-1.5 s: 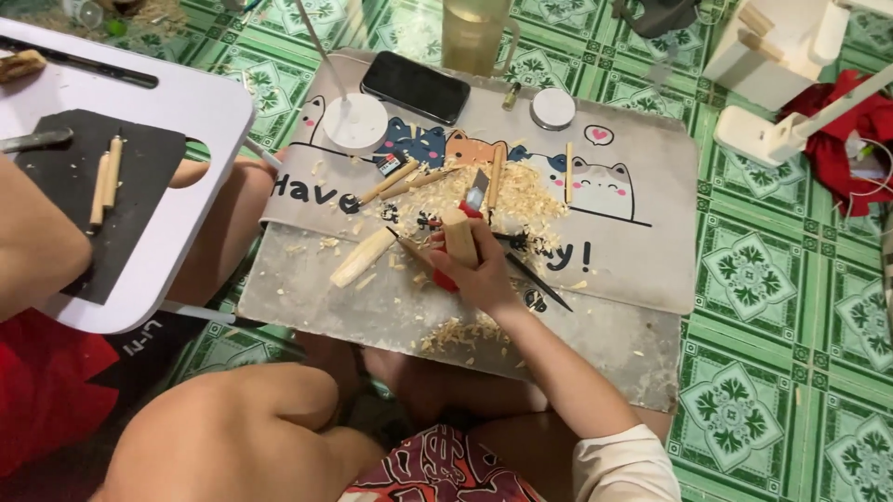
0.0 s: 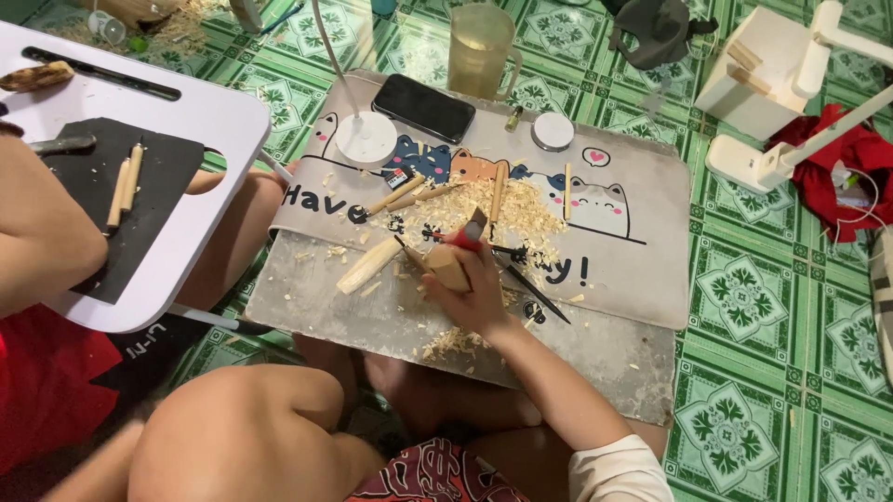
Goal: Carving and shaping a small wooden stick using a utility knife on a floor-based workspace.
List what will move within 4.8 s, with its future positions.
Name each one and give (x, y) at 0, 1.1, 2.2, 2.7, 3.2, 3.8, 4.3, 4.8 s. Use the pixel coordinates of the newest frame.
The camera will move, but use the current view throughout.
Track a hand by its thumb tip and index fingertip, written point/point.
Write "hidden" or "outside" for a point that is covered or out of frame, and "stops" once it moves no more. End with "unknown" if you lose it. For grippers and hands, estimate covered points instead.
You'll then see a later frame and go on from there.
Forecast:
red utility knife: (465, 241) (435, 244) (436, 257) (434, 257) (438, 252) (426, 240) (411, 244) (437, 246)
thick pale wooden stick: (449, 268) (469, 255) (475, 247) (473, 250) stops
left hand: (343, 456)/(272, 446) (435, 274)/(424, 249) (427, 278)/(411, 253) (424, 275)/(409, 249) (429, 271)/(416, 243) (425, 259)/(406, 234) (417, 233)/(421, 270) (430, 268)/(423, 241)
right hand: (425, 280)/(443, 256) (448, 257)/(461, 243) (444, 274)/(457, 223) (438, 273)/(451, 233) (442, 260)/(451, 250) (446, 254)/(451, 260) (448, 254)/(464, 243) (455, 255)/(456, 244)

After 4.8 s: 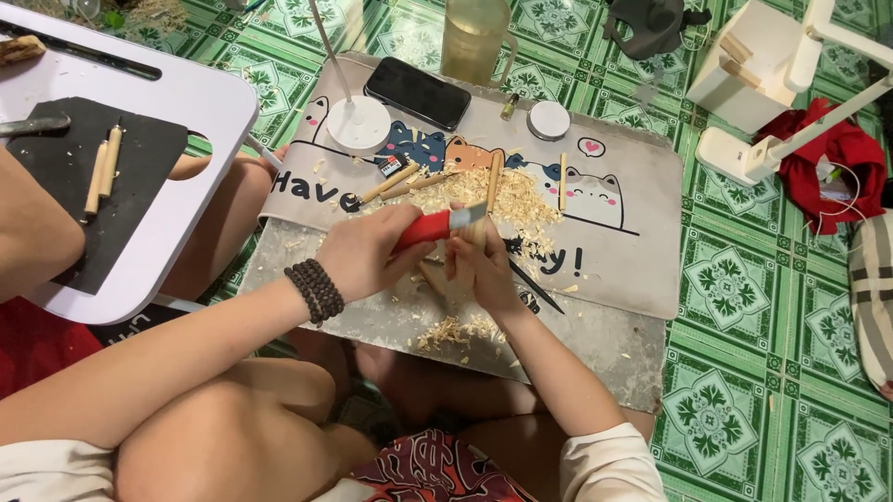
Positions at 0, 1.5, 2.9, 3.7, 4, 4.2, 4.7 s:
red utility knife: (434, 227) (438, 237) (432, 229) (428, 231) (426, 235) (421, 244) (429, 231)
left hand: (427, 249)/(420, 222) (439, 257)/(419, 236) (431, 251)/(409, 230) (423, 251)/(406, 229) (427, 255)/(408, 237) (430, 261)/(405, 253) (427, 253)/(409, 234)
right hand: (453, 236)/(453, 225) (445, 242)/(445, 223) (442, 236)/(449, 244) (436, 238)/(449, 228) (434, 237)/(446, 230) (422, 250)/(444, 211) (436, 237)/(446, 230)

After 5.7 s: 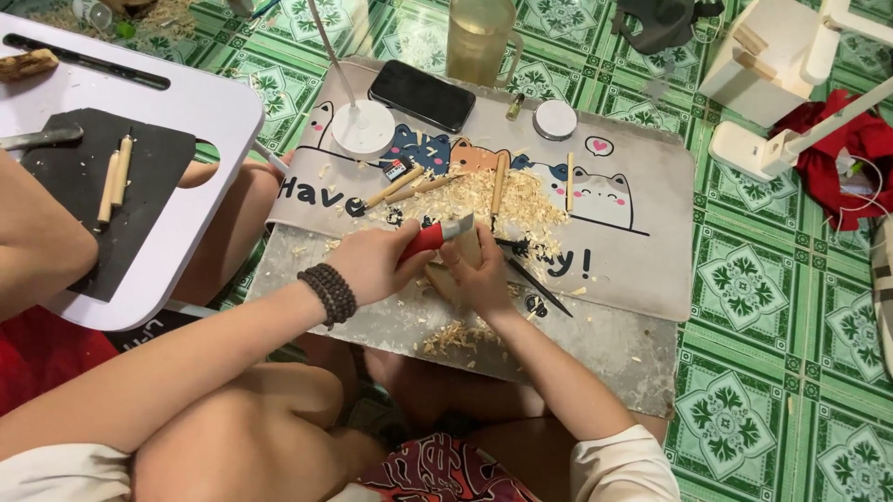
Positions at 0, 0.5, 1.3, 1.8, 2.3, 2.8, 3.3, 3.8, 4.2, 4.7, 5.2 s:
right hand: (436, 245)/(447, 237) (439, 250)/(454, 240) (439, 244)/(449, 247) (423, 263)/(447, 228) (441, 243)/(452, 242) (432, 250)/(448, 223) (440, 243)/(452, 232) (431, 251)/(456, 218) (438, 247)/(451, 235) (422, 262)/(445, 230) (440, 246)/(458, 243)

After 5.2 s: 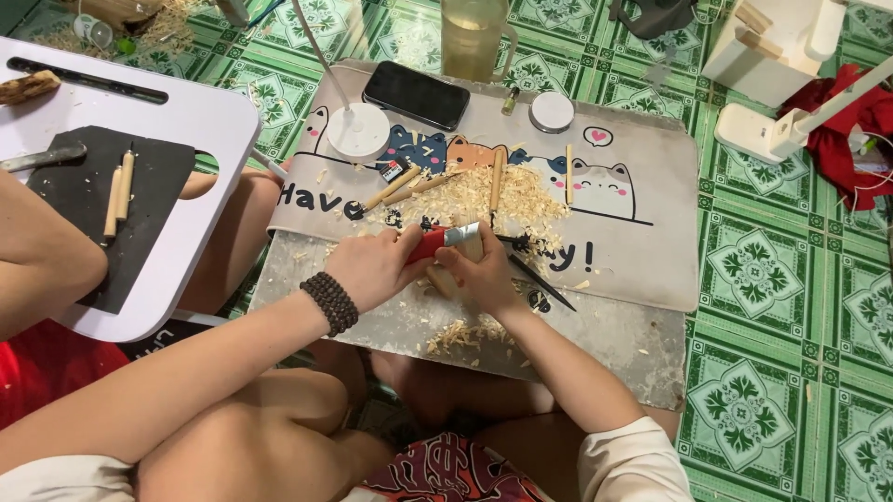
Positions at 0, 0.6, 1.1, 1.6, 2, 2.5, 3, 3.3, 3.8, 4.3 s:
red utility knife: (431, 243) (429, 233) (427, 250) (412, 233) (405, 229) (412, 241) (412, 239) (413, 238) (419, 249) (417, 251)
thick pale wooden stick: (470, 244) (462, 241) (467, 231) (467, 225) (471, 225) (465, 236) (479, 231) (482, 231) (481, 228) (475, 238)
left hand: (432, 264)/(409, 243) (429, 256)/(409, 237) (428, 269)/(408, 255) (411, 253)/(394, 238) (403, 251)/(390, 235) (413, 260)/(399, 239) (411, 259)/(399, 239) (412, 259)/(400, 239) (418, 269)/(409, 244) (416, 270)/(406, 247)
right hand: (434, 249)/(453, 245) (437, 236)/(444, 248) (430, 254)/(449, 220) (450, 239)/(458, 214) (452, 234)/(456, 212) (443, 239)/(462, 221) (461, 233)/(461, 223) (457, 236)/(477, 217) (456, 238)/(467, 207) (433, 267)/(459, 227)

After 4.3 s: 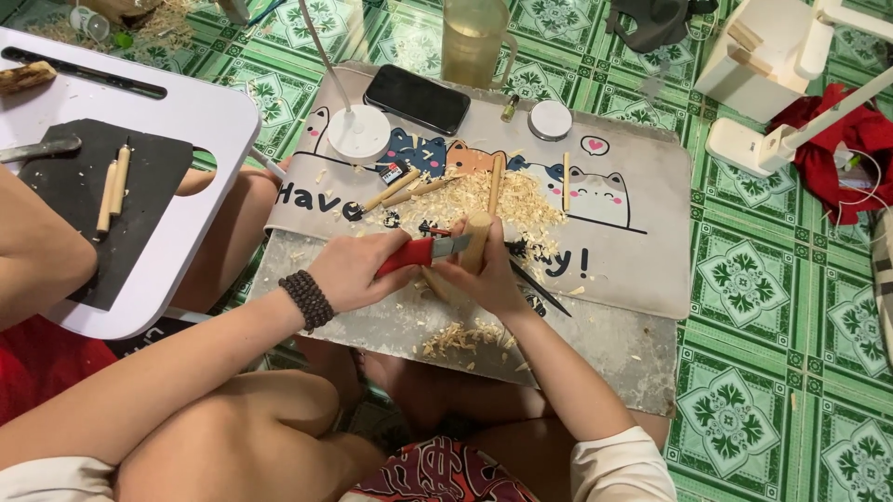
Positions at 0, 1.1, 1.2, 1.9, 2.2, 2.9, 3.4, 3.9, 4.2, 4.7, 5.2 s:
red utility knife: (417, 252) (418, 262) (418, 262) (429, 248) (433, 245) (434, 238) (420, 238) (420, 236) (422, 237) (431, 241) (431, 239)
left hand: (415, 272)/(406, 248) (417, 282)/(395, 264) (419, 281)/(395, 264) (428, 270)/(403, 251) (432, 268)/(407, 247) (437, 257)/(414, 240) (430, 250)/(405, 254) (429, 243)/(406, 266) (432, 252)/(405, 253) (435, 262)/(406, 246) (436, 261)/(407, 245)
right hand: (433, 269)/(459, 230) (427, 268)/(437, 226) (428, 267)/(437, 227) (441, 238)/(442, 238) (445, 235)/(448, 247) (451, 221)/(447, 243) (435, 254)/(443, 237) (441, 247)/(447, 243) (445, 251)/(448, 242) (432, 259)/(446, 246) (428, 253)/(445, 246)

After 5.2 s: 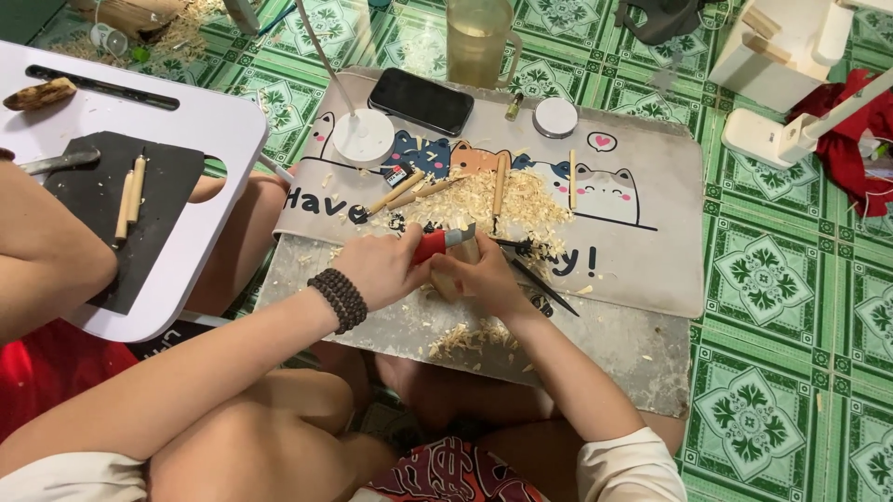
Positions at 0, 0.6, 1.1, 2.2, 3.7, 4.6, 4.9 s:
left hand: (438, 265)/(409, 249) (440, 263)/(411, 246) (437, 267)/(409, 245) (433, 266)/(415, 266) (426, 248)/(402, 241) (427, 265)/(407, 251) (432, 264)/(407, 252)

